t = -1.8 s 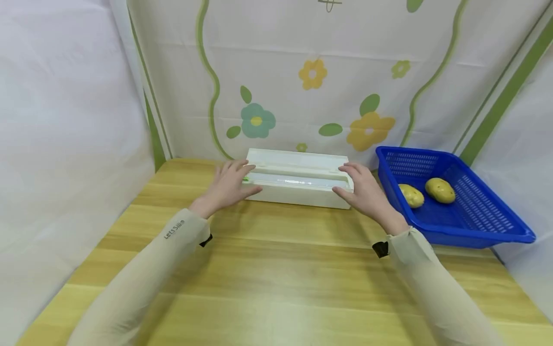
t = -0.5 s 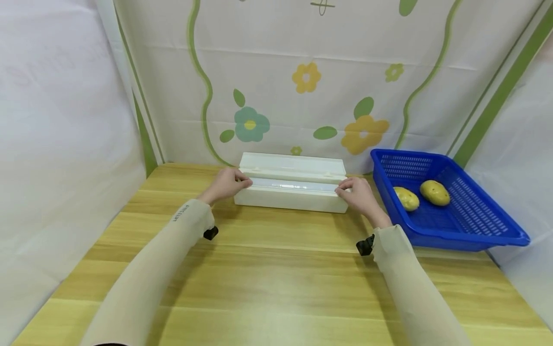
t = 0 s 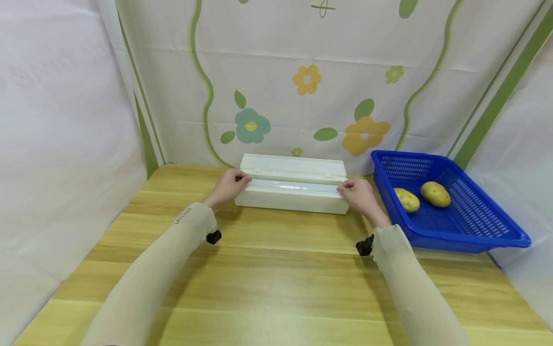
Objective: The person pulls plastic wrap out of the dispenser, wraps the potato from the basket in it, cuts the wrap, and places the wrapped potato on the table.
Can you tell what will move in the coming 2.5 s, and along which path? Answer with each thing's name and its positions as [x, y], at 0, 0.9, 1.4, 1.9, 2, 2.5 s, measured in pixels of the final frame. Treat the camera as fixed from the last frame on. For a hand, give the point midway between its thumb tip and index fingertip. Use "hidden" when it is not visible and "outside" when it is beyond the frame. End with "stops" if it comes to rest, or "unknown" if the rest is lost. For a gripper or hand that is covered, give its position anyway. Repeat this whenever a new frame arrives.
clear plastic wrap sheet: [294, 186] [295, 183] [294, 177] [296, 170] [296, 168] [300, 160]
left hand: [249, 180] [251, 172] [249, 165] [246, 151] [246, 146] [249, 127]
right hand: [340, 190] [339, 180] [342, 165] [350, 154] [352, 152] [361, 141]

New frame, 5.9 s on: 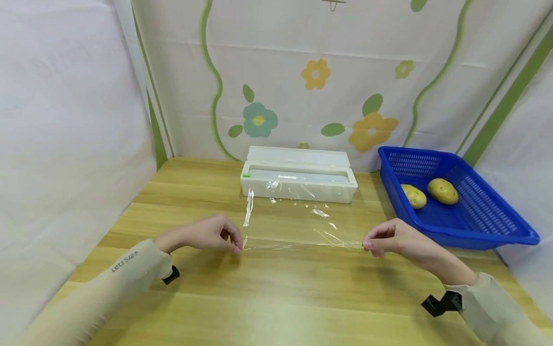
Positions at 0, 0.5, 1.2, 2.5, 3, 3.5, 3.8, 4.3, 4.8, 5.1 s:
clear plastic wrap sheet: [300, 215] [299, 220] [297, 222] stops
left hand: [238, 253] [239, 261] [236, 263] [233, 262] [240, 225] [241, 181] [243, 177] stops
right hand: [369, 249] [369, 255] [363, 269] [355, 279] [356, 258] [405, 201] [420, 178] [421, 169] [424, 177] [418, 182]

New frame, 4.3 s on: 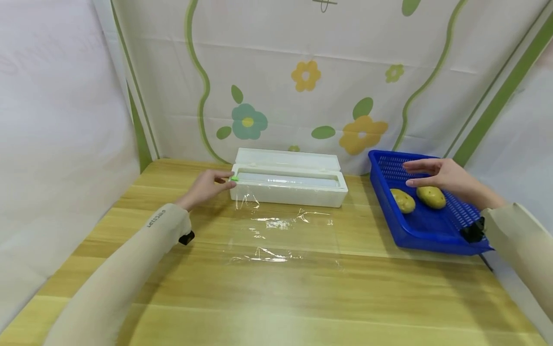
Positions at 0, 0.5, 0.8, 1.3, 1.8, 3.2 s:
yellow potato: [402, 201] [402, 201] [402, 201] [403, 201] [403, 201] [396, 158]
right hand: [411, 175] [413, 182] [407, 187] [406, 196] [405, 199] [399, 159]

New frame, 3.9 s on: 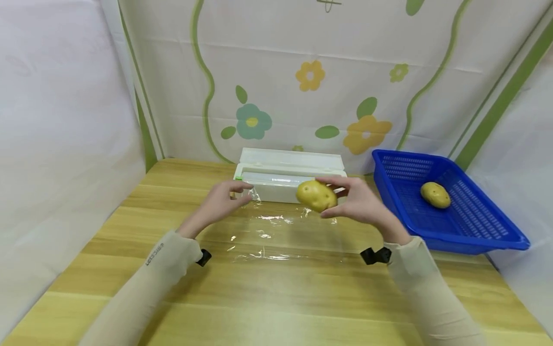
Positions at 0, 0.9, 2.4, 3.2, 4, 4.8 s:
clear plastic wrap sheet: [288, 228] [288, 228] [286, 217] stops
yellow potato: [316, 196] [292, 239] [287, 241] [285, 235] stops
left hand: [253, 194] [263, 257] [264, 258] [271, 249] [274, 262] [278, 240]
right hand: [319, 199] [294, 241] [290, 244] [289, 239] [288, 236] [286, 241]

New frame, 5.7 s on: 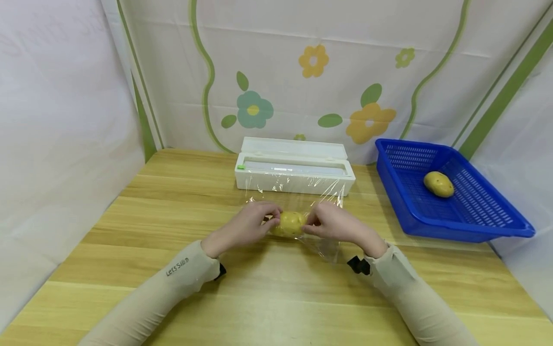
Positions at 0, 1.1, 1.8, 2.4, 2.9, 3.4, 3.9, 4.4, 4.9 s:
right hand: [307, 236] [301, 244] [296, 239] [295, 238] stops

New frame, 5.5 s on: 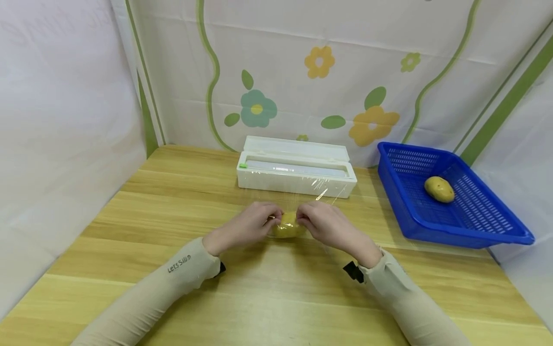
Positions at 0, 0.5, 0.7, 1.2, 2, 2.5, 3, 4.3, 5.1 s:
clear plastic wrap sheet: [292, 204] [294, 203] [295, 202] [295, 200] [295, 194] [295, 191] [295, 189] [294, 186] [294, 182]
yellow potato: [289, 225] [291, 225] [292, 225] [295, 221] [295, 215] [293, 211] [292, 207] [292, 200] [293, 195]
left hand: [280, 223] [285, 217] [287, 219] [293, 227] [293, 216] [289, 210] [288, 203] [286, 201] [289, 197]
right hand: [298, 225] [297, 222] [298, 220] [302, 215] [301, 219] [300, 213] [300, 209] [298, 203] [297, 199]

